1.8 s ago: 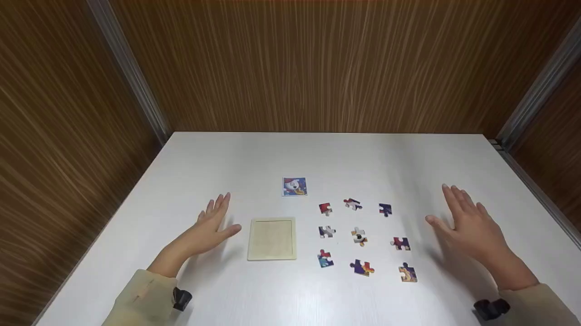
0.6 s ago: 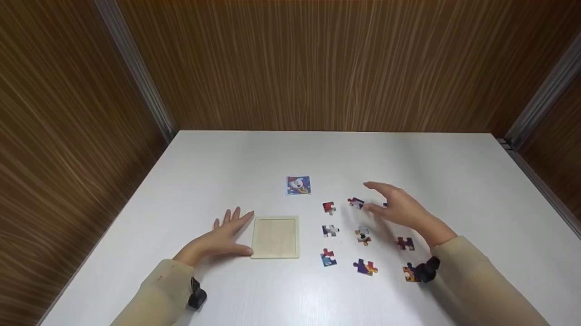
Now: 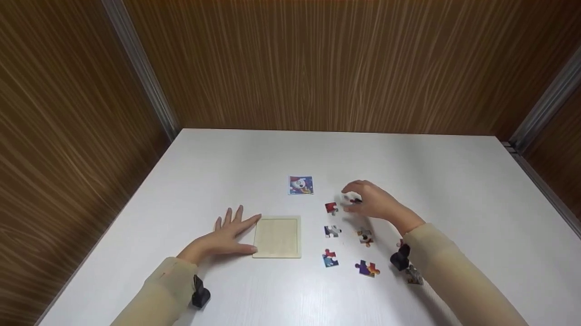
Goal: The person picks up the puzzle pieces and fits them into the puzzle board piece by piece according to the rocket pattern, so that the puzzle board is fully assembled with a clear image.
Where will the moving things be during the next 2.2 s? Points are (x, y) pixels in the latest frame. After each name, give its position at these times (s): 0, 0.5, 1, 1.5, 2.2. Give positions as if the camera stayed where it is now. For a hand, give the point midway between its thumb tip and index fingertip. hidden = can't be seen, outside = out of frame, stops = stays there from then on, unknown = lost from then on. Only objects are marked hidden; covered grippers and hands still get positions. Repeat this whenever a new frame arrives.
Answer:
right hand: (348, 199) (341, 202) (340, 207) (338, 209) (336, 202)

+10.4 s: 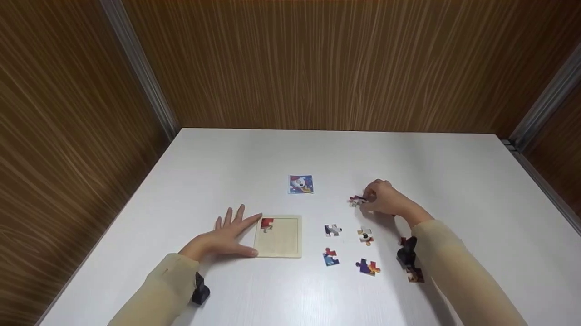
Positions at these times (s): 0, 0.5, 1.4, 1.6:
red, white and navy puzzle piece: (359, 200) (356, 197) (343, 196) (336, 197)
right hand: (367, 202) (365, 198) (349, 196) (343, 197)

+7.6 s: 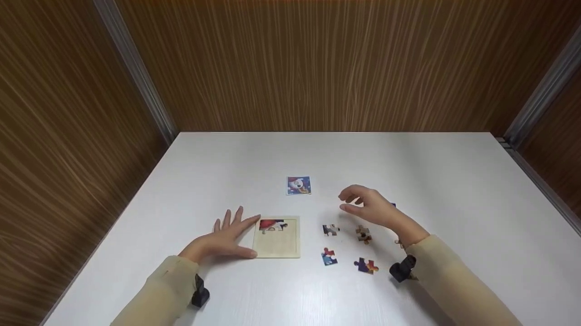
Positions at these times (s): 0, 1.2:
right hand: (344, 201) (390, 196)

